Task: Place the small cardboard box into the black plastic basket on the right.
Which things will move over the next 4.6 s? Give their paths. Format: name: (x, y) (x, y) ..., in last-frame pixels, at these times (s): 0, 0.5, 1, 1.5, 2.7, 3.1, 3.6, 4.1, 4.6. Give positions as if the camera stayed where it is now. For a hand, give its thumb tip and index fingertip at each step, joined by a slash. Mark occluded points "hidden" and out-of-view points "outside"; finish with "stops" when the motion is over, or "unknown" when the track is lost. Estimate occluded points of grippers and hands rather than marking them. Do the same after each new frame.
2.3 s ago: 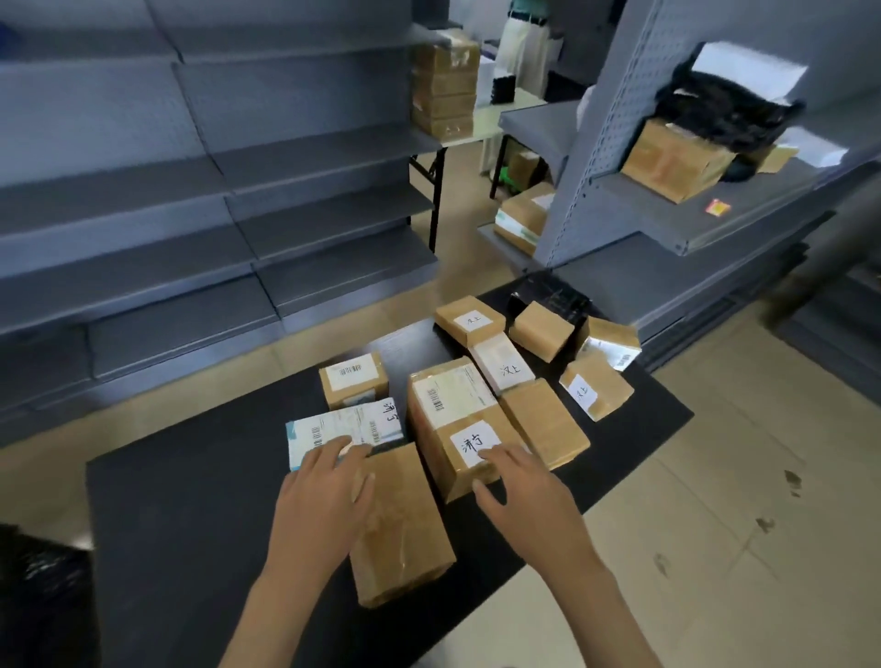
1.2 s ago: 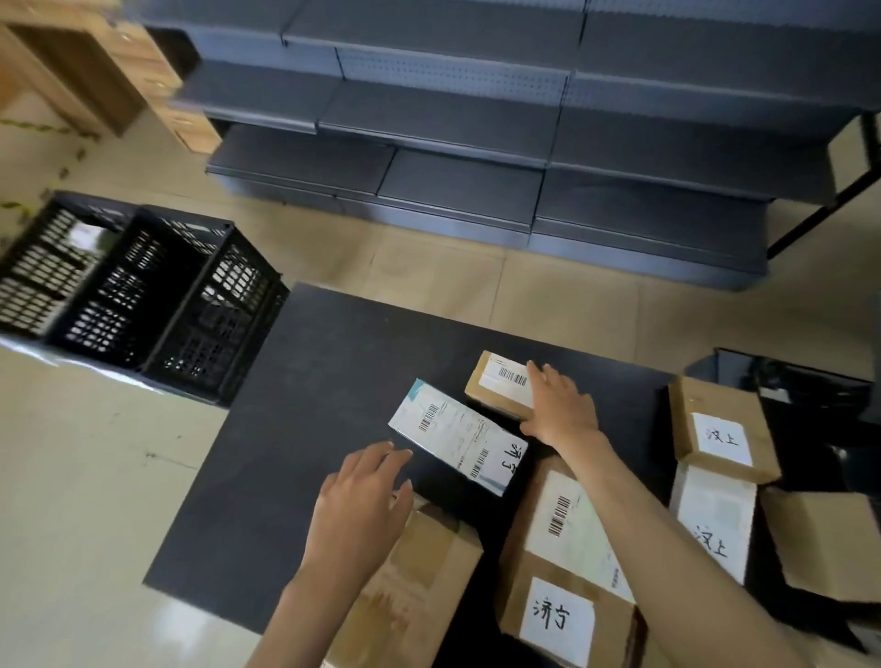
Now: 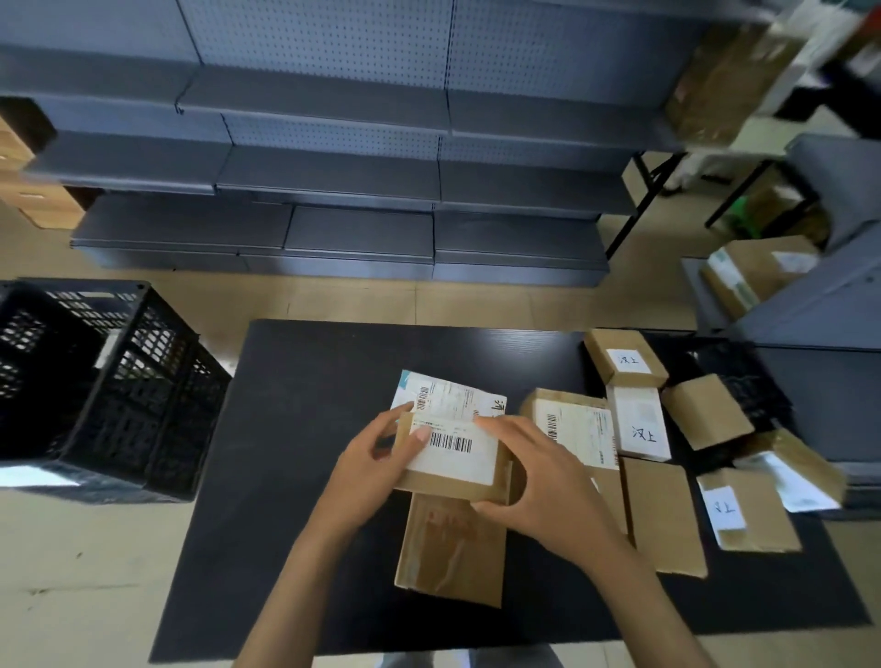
small cardboard box with white labels: (453, 453) (444, 465) (436, 482) (438, 470) (476, 455) (527, 455) (567, 464) (396, 579) outside
left hand: (426, 425)/(418, 400) (400, 436)/(404, 412) (393, 437)/(401, 427) (390, 452)/(389, 433) (428, 463)/(419, 428) (470, 470)/(464, 438) (517, 504)/(487, 467) (354, 646)/(330, 603) outside
right hand: (469, 501)/(478, 415) (474, 496)/(505, 419) (482, 467)/(495, 429) (477, 463)/(498, 418) (527, 473)/(533, 443) (567, 482)/(576, 449) (611, 479)/(605, 446) (466, 548)/(451, 519) outside/(104, 607)

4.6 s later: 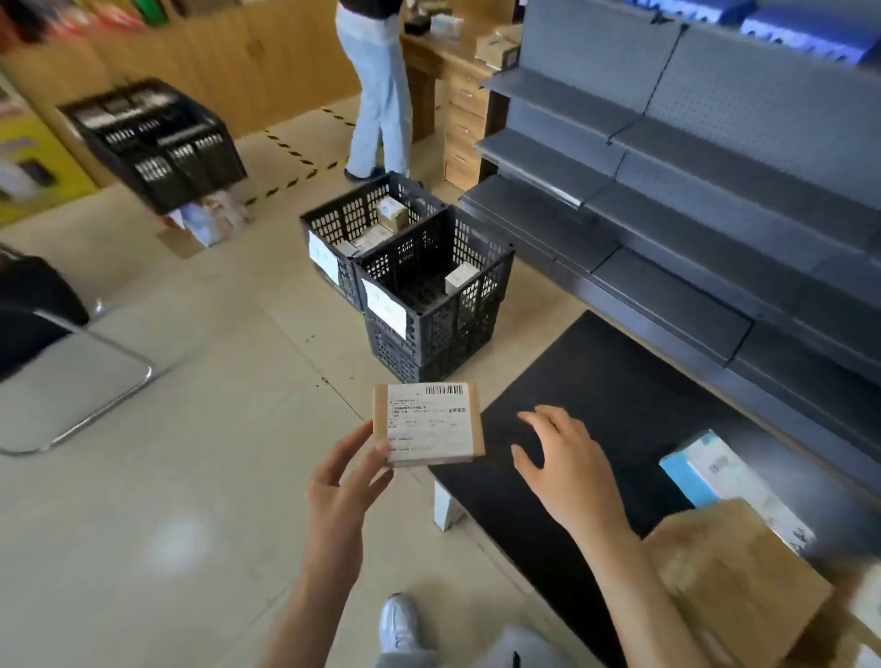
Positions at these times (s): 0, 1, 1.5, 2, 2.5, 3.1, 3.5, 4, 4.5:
small cardboard box with white labels: (428, 423) (373, 230) (397, 207) (432, 238) (451, 286) (459, 302) stops
left hand: (384, 445)/(381, 425) (341, 228)/(341, 222) (375, 199)/(376, 196) (416, 228)/(418, 226) (439, 277)/(438, 276) (448, 295)/(450, 291) (447, 313)/(449, 293) (445, 310)/(457, 291) (440, 312)/(457, 300)
right hand: (514, 445)/(524, 411) (430, 262)/(442, 252) (432, 243)/(443, 240) (450, 247)/(460, 248) (459, 283)/(478, 274) stops

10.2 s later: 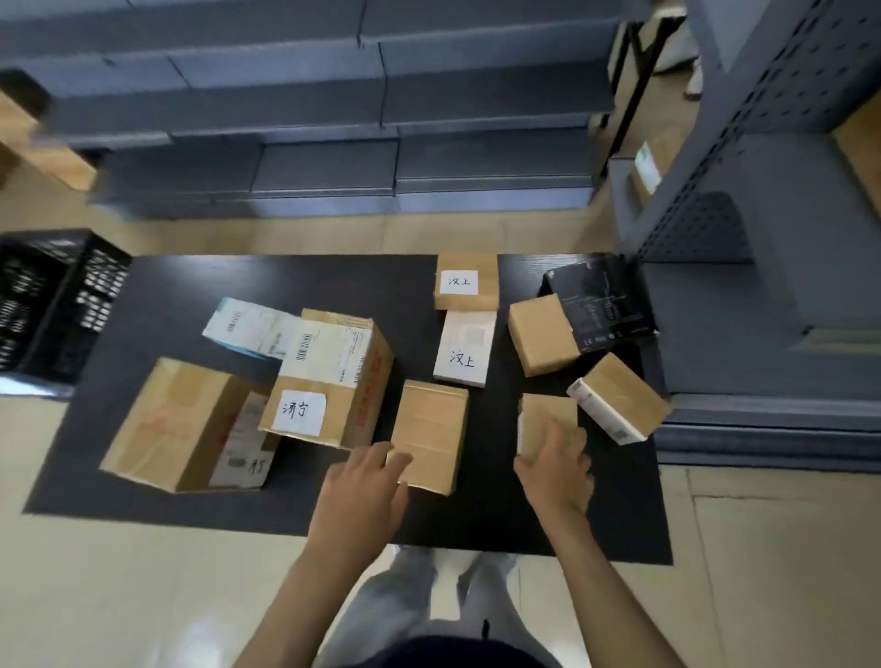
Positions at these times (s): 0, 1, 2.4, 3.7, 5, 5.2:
small cardboard box with white labels: (548, 426) (403, 417) (301, 408) (352, 402) (361, 393) (349, 377)
left hand: (400, 500)/(406, 469) (364, 427)/(367, 402) (259, 446)/(241, 385) (310, 452)/(281, 411) (299, 421)/(294, 378) (297, 410)/(294, 373)
right hand: (514, 462)/(549, 423) (384, 464)/(427, 405) (285, 448)/(301, 405) (354, 453)/(354, 424) (370, 413)/(387, 379) (384, 397)/(380, 372)

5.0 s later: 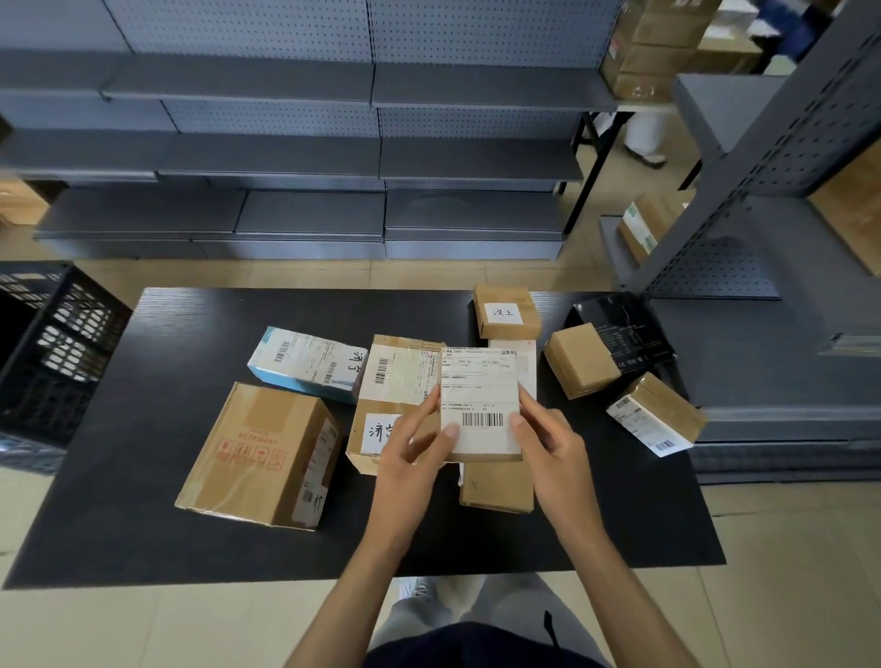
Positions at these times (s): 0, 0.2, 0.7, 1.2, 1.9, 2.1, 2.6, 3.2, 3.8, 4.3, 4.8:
small cardboard box with white labels: (480, 404) (468, 388) (433, 406) (253, 596) outside outside outside outside outside outside outside
left hand: (457, 425)/(439, 386) (441, 417)/(425, 385) (413, 442)/(381, 421) (242, 660)/(212, 634) outside outside outside outside outside outside outside
right hand: (514, 416)/(520, 385) (527, 400)/(520, 377) (555, 420)/(544, 398) (420, 483)/(405, 458) outside outside outside outside outside outside outside/(17, 309)

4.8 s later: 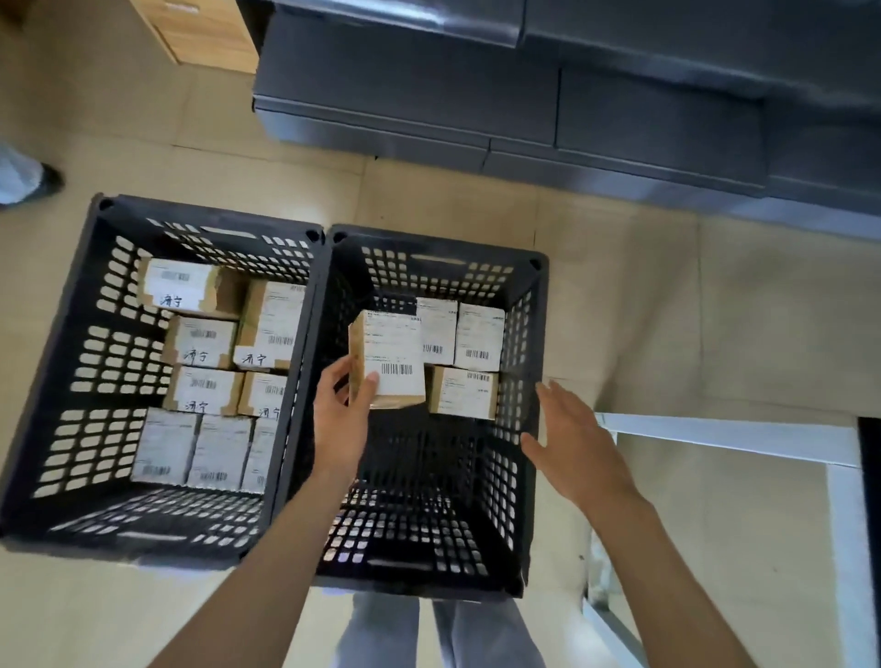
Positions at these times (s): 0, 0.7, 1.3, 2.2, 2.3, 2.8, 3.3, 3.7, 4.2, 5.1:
small cardboard box with white labels: (387, 358) (397, 324) (395, 322) (393, 323) (393, 323) (393, 323) (393, 323) (393, 323) (393, 323) hidden
left hand: (374, 375)/(355, 356) (387, 332)/(371, 320) (409, 355)/(388, 316) (394, 373)/(401, 321) (396, 377)/(402, 328) (397, 446)/(391, 388) (420, 565)/(443, 487) outside outside unknown
right hand: (524, 431)/(541, 379) (512, 415)/(546, 363) (504, 421)/(544, 364) (483, 420)/(544, 367) (483, 421)/(545, 368) (559, 453)/(557, 421) outside/(747, 588) outside unknown

